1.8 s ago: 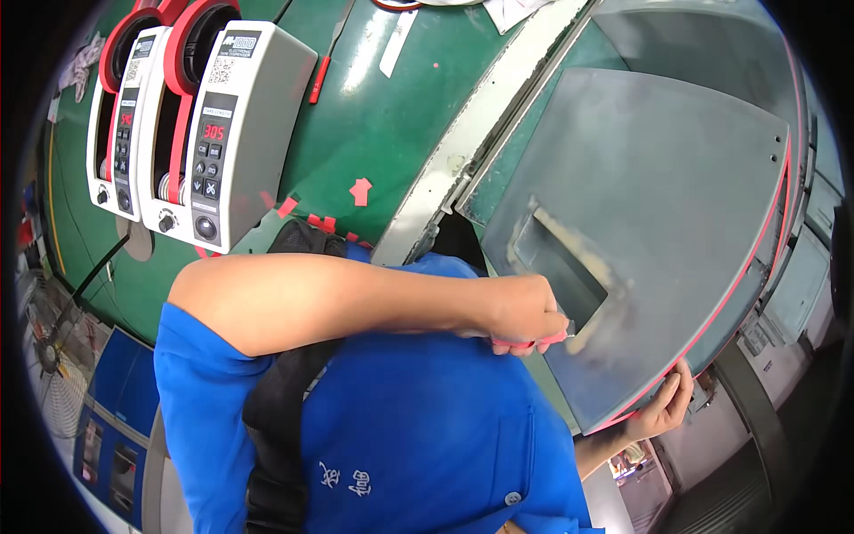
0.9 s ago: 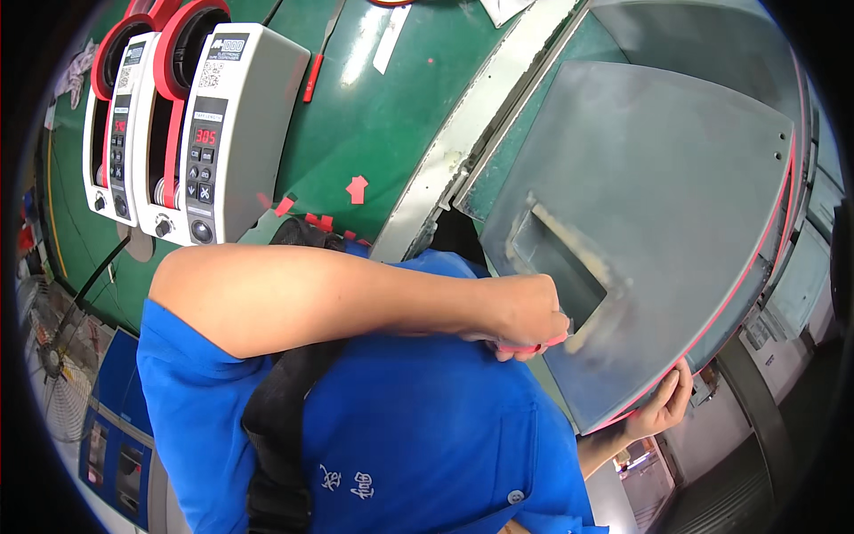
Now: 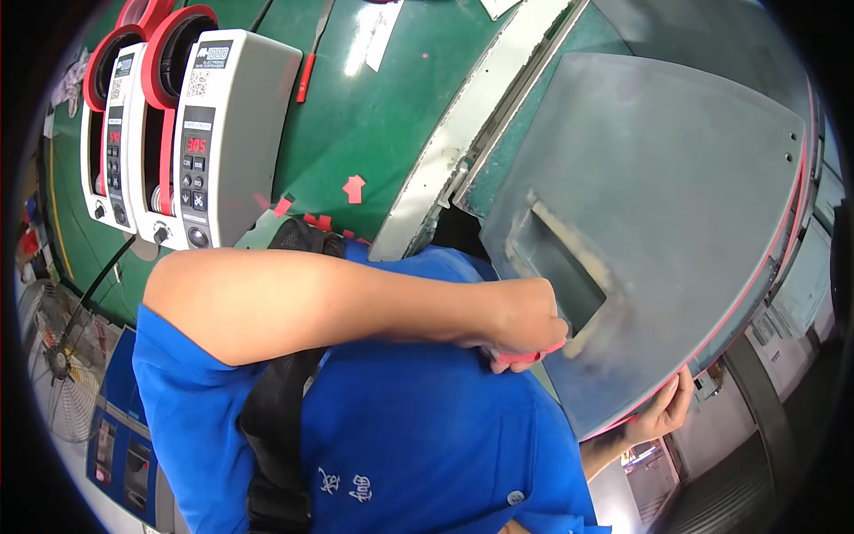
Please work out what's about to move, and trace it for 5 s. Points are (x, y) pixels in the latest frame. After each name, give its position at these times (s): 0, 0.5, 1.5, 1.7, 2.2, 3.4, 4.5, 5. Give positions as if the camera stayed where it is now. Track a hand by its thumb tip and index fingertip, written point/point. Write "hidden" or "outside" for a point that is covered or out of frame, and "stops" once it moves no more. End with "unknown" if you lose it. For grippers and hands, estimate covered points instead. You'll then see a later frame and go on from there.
pink utility knife: (536, 355) (535, 342) (534, 337) (533, 336) (535, 341) hidden hidden hidden
left hand: (568, 331)/(530, 355) (569, 326)/(531, 351) (568, 326)/(532, 350) (563, 323)/(530, 346) (564, 327)/(532, 351) (572, 327)/(532, 335) (579, 311)/(540, 311) (557, 317)/(528, 311)

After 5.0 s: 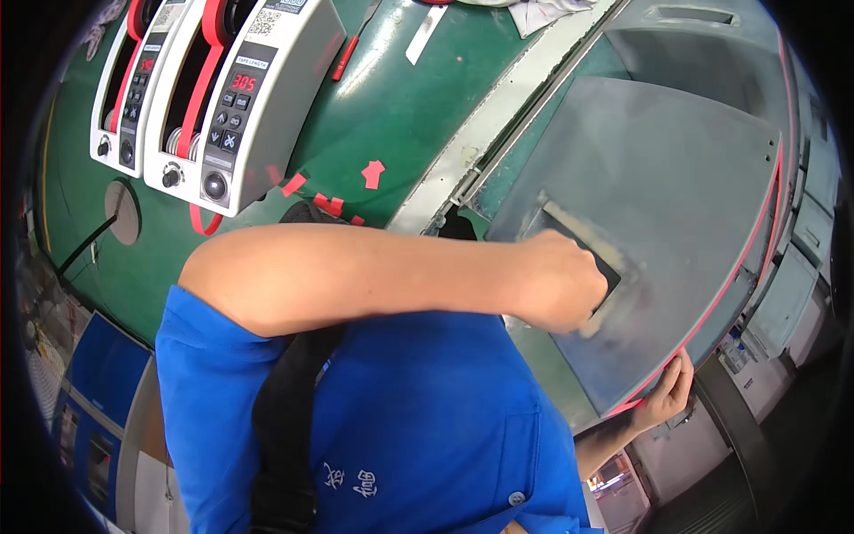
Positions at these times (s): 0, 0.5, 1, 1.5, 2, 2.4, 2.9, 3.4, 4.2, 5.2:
pink utility knife: hidden (590, 320) (582, 329) (553, 314) (550, 345) (551, 337) (552, 327) (551, 335) (545, 336) hidden
left hand: (571, 303)/(543, 298) (589, 321)/(578, 323) (573, 332)/(581, 318) (582, 301)/(556, 314) (565, 327)/(549, 332) (536, 299)/(531, 296) (574, 311)/(550, 330) (573, 318)/(555, 340) (574, 314)/(547, 337) (580, 317)/(551, 325)
right hand: (679, 362)/(677, 343) (680, 362)/(678, 343) (680, 363)/(679, 343) (680, 362)/(678, 341) (671, 372)/(670, 356) (669, 375)/(664, 362) (670, 374)/(663, 364) (670, 378)/(663, 369) (669, 376)/(662, 366) (669, 373)/(664, 359)

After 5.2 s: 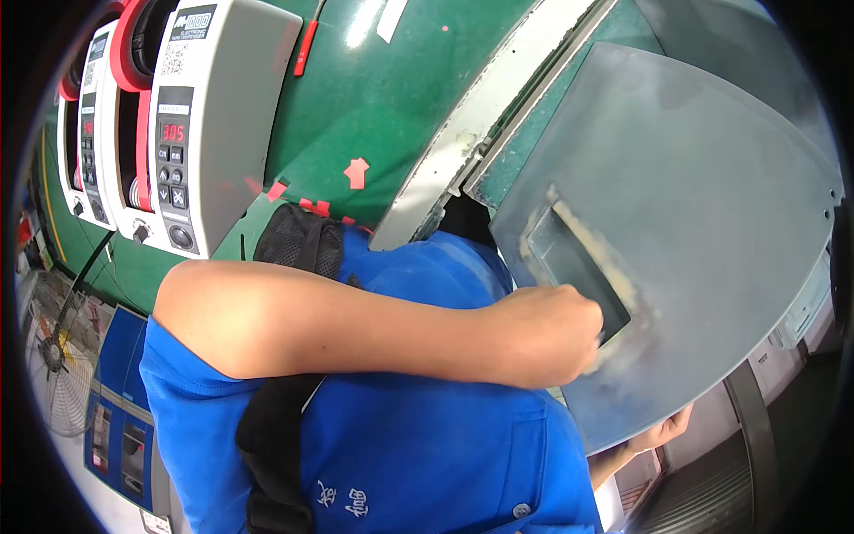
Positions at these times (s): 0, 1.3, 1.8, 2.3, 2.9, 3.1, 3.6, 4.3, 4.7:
pink utility knife: hidden (589, 353) (612, 338) (557, 348) (575, 316) (535, 334) (493, 320) (495, 203) (549, 166)
left hand: (582, 348)/(550, 352) (577, 364)/(583, 346) (635, 311)/(622, 323) (599, 330)/(591, 324) (610, 311)/(591, 315) (578, 327)/(558, 324) (540, 326)/(524, 308) (525, 208)/(514, 191) (556, 179)/(550, 158)
right hand: (675, 391)/(673, 374) (679, 389)/(682, 367) (685, 385)/(689, 361) (686, 385)/(693, 365) (689, 385)/(696, 368) (690, 385)/(697, 368) (683, 398)/(694, 389) (679, 397)/(691, 384) (681, 396)/(694, 377)

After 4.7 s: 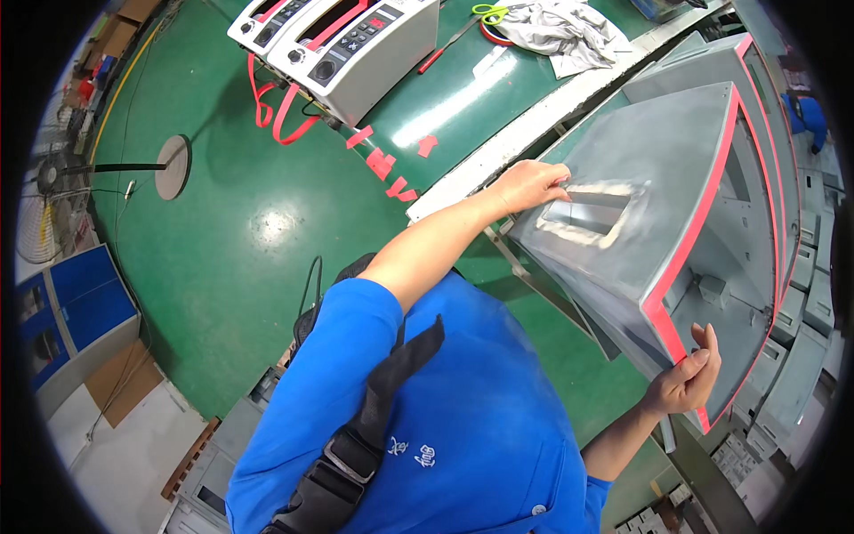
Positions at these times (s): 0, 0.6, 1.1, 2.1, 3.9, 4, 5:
left hand: (565, 199)/(562, 180) (551, 199)/(557, 185) (549, 187)/(559, 182) (540, 185)/(563, 186) stops

